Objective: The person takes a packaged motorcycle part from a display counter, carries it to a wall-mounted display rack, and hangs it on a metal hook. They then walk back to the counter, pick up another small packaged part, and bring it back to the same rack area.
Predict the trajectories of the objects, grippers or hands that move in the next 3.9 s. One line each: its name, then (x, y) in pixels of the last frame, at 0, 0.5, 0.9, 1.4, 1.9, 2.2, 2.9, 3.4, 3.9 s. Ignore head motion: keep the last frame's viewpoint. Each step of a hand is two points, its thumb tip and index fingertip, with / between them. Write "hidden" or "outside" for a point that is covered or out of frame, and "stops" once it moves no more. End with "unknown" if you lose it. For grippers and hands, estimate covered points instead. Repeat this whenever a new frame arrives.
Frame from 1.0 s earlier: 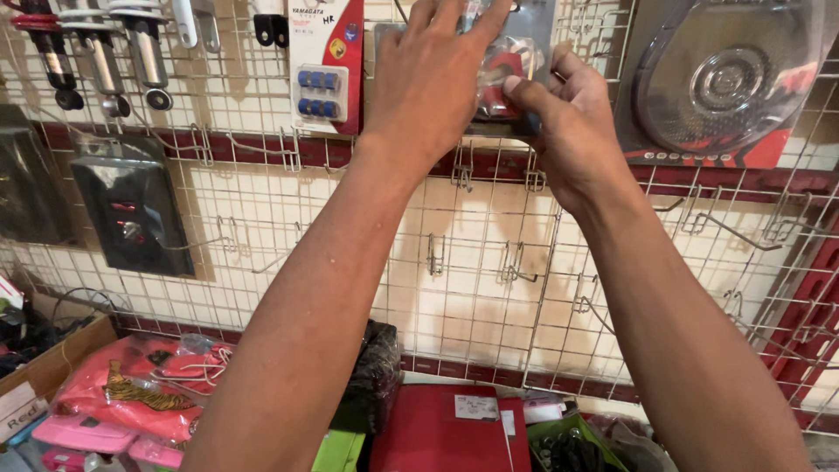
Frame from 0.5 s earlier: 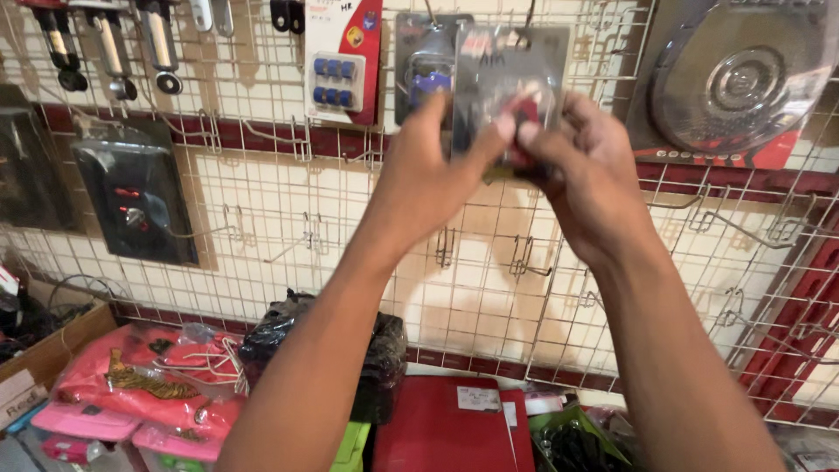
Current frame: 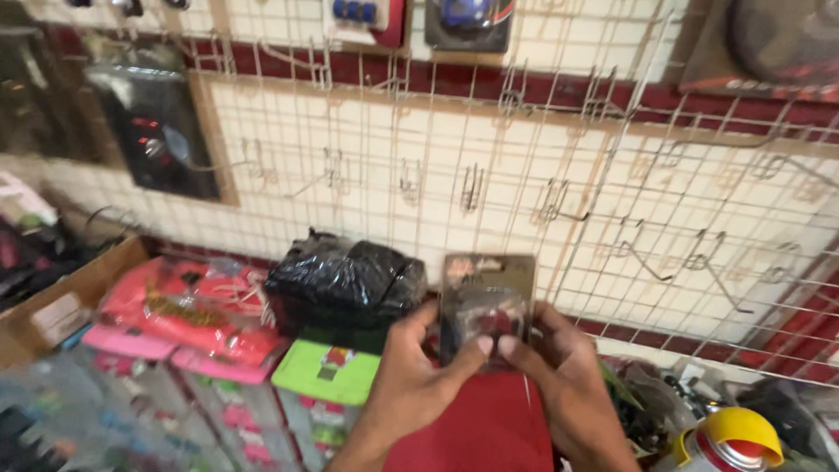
grey blister pack with red motorcycle part: (486, 312) (498, 464) outside outside hidden hidden hidden hidden hidden
left hand: (485, 345)/(480, 321) outside/(499, 461) outside outside unknown
right hand: (502, 343)/(501, 316) outside/(502, 447) outside outside unknown

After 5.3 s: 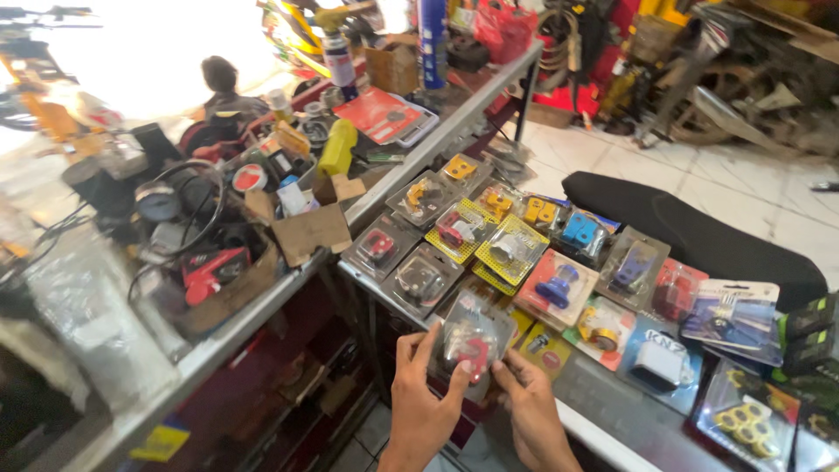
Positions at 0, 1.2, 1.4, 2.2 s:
grey blister pack with red motorcycle part: (469, 344) (411, 268) (415, 265) (418, 260)
left hand: (466, 366)/(437, 325) (413, 294)/(389, 249) (417, 293)/(389, 244) (412, 305)/(382, 246)
right hand: (494, 361)/(479, 350) (434, 283)/(436, 272) (436, 282)/(439, 272) (448, 278)/(449, 270)

